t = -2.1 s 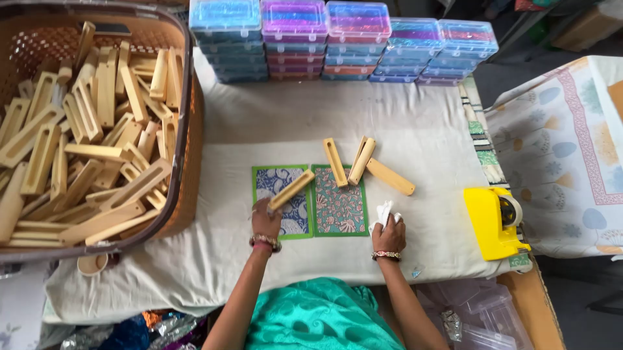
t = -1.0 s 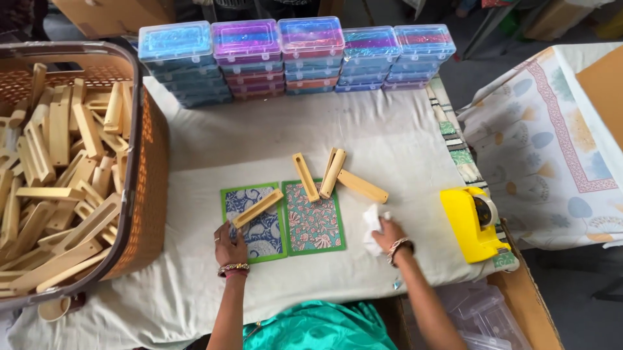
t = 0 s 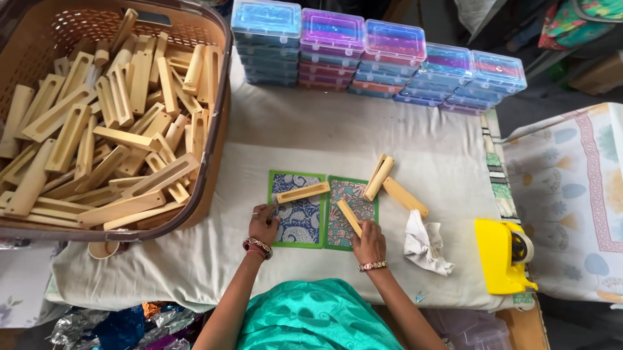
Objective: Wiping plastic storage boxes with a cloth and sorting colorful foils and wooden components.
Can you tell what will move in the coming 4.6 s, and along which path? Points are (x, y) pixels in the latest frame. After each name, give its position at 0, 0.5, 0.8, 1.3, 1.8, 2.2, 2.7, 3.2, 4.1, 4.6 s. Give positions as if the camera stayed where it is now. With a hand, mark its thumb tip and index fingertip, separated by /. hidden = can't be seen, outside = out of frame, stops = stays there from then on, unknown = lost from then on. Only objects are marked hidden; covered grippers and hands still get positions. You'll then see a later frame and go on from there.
slotted wooden piece: (350, 218) (313, 193) (296, 197) (295, 197) (291, 197) (240, 199) (244, 185) stops
left hand: (278, 217)/(276, 204) (277, 219)/(276, 206) (278, 221)/(277, 208) (278, 222)/(277, 209) (283, 231)/(286, 218) (289, 235)/(287, 217) (291, 233)/(292, 219) (283, 224)/(283, 217) (282, 218)/(283, 207) (288, 220)/(286, 208)
right hand: (356, 230)/(364, 221) (329, 201)/(324, 187) (314, 197)/(304, 187) (309, 201)/(302, 187) (306, 200)/(299, 187) (253, 189)/(243, 185) (361, 220)/(362, 214) (476, 333)/(480, 335) outside outside

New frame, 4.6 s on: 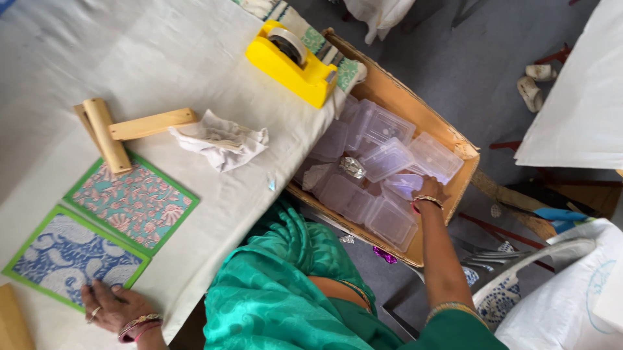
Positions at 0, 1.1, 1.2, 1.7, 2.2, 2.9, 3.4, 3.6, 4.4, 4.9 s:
white wiping cloth: (222, 142) (251, 153) (217, 149) (157, 173) (113, 217) (133, 212) (104, 267) (139, 248) (108, 222) (180, 191)
clear hinged plastic box: (403, 186) (88, 271) (80, 273) (97, 262) (87, 281) (88, 275) (106, 249) (86, 274) (90, 279) (92, 279)
left hand: (114, 292)/(98, 284) (118, 286)/(90, 282) (131, 278)/(79, 286) (161, 264)/(73, 267) (153, 262)/(70, 267) (149, 265)/(68, 271) (149, 251)/(92, 256) (152, 265)/(68, 272) (152, 268)/(70, 272) (151, 269)/(66, 279)
right hand: (412, 193)/(424, 177) (174, 173)/(167, 138) (201, 176)/(185, 138) (147, 182)/(135, 156) (117, 237)/(88, 220) (154, 224)/(123, 215) (129, 269)/(91, 266) (163, 245)/(132, 256) (125, 216)/(97, 207) (202, 191)/(175, 177)

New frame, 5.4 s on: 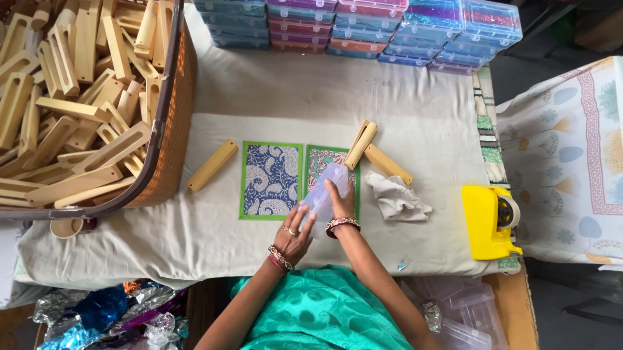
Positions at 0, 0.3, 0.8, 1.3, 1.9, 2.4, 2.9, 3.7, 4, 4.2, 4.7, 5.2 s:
white wiping cloth: (396, 198) (396, 198) (396, 198) (396, 198) (396, 198) (392, 190) (384, 183) (314, 168) (304, 169) (285, 163) (301, 157) (292, 172)
clear hinged plastic box: (322, 197) (323, 195) (317, 204) (301, 174) (314, 179) (305, 178) (304, 190) (301, 189) (298, 189) (298, 189) (294, 192) (298, 196)
left hand: (308, 234)/(312, 213) (303, 212)/(290, 186) (311, 203)/(314, 186) (272, 190)/(280, 174) (252, 183)/(265, 173) (275, 178)/(279, 174) (276, 180)/(277, 173) (278, 190)/(266, 171) (276, 193)/(268, 171) (275, 194)/(266, 172) (274, 194)/(266, 172) (272, 199)/(262, 174)
right hand: (329, 179)/(346, 175) (324, 188)/(342, 164) (316, 200)/(329, 166) (372, 186)/(353, 177) (347, 174)/(343, 163) (379, 190)/(389, 174) (385, 195)/(389, 178) (320, 182)/(310, 168) (301, 169)/(299, 160) (280, 168)/(274, 158) (299, 162)/(307, 162) (300, 186)/(293, 182)

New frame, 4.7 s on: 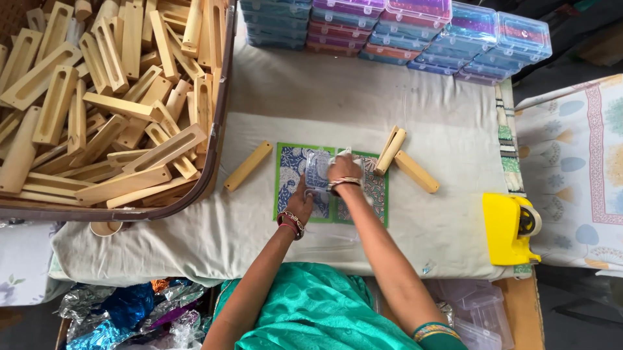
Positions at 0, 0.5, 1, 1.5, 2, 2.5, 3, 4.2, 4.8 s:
white wiping cloth: (343, 160) (337, 176) (336, 186) (364, 184) (352, 191) (348, 168) hidden (337, 197) (338, 194)
clear hinged plastic box: (329, 192) (332, 197) (329, 198) (334, 196) (330, 176) (336, 141) (357, 161) (341, 163) (352, 176)
left hand: (310, 195)/(301, 173) (307, 199)/(296, 174) (306, 196)/(304, 174) (305, 196)/(302, 175) (325, 180)/(320, 175) (318, 160)/(319, 155) (330, 168)/(330, 157) (323, 178)/(322, 161) (327, 181)/(330, 164)
right hand: (334, 164)/(340, 163) (336, 188)/(329, 183) (322, 170)/(329, 165) (363, 186)/(355, 183) (344, 198)/(345, 184) (323, 181)/(318, 170) (332, 168)/(335, 153) (337, 178)/(333, 172) (332, 173)/(334, 163)

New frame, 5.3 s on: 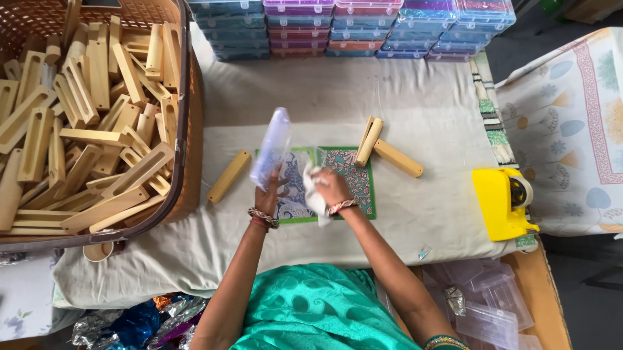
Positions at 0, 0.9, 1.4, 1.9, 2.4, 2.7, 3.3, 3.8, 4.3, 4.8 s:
white wiping cloth: (315, 192) (312, 211) (314, 188) (319, 209) (316, 223) (325, 213) (342, 191) (343, 188) (366, 194) (365, 156)
clear hinged plastic box: (279, 156) (316, 174) (308, 165) (323, 176) (321, 174) (336, 186) (275, 155) (296, 163) (291, 157) (308, 163)
left hand: (276, 172)/(280, 166) (299, 187)/(298, 170) (291, 184)/(291, 173) (302, 184)/(302, 171) (300, 182)/(302, 169) (313, 194)/(319, 174) (271, 167)/(277, 161) (293, 175)/(303, 171) (285, 170)/(296, 165) (299, 179)/(310, 174)
right hand: (316, 187)/(308, 180) (310, 204)/(308, 195) (301, 193)/(296, 179) (314, 180)/(321, 165) (303, 199)/(303, 192) (327, 182)/(327, 168) (356, 195)/(356, 177) (339, 202)/(335, 191) (368, 207)/(368, 192) (360, 171)/(361, 158)

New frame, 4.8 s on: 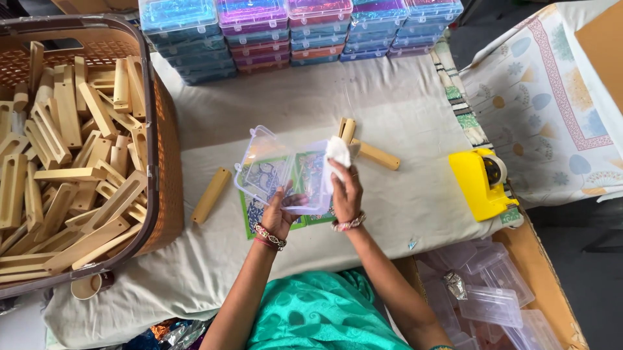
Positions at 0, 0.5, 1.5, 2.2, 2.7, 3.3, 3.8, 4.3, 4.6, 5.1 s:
white wiping cloth: (337, 158) (363, 159) (351, 160) (331, 182) (307, 203) (366, 172) (287, 216) (301, 202) (303, 210) (299, 219)
clear hinged plastic box: (288, 173) (297, 178) (291, 179) (318, 189) (320, 187) (288, 173) (298, 169) (305, 173) (303, 172) (308, 174)
left hand: (280, 189)/(292, 183) (286, 189)/(301, 185) (282, 191)/(296, 190) (297, 192)/(307, 191) (297, 194)/(293, 176) (272, 180)/(276, 174) (283, 178)/(283, 172) (283, 195)/(286, 174) (290, 193)/(290, 176) (289, 197)/(291, 173)
right hand: (335, 174)/(333, 161) (367, 166)/(367, 150) (336, 184)/(339, 167) (361, 172)/(343, 164) (332, 187)/(309, 189) (364, 178)/(365, 174) (287, 216)/(278, 205) (298, 186)/(299, 173) (304, 187)/(304, 180) (298, 209)/(290, 196)

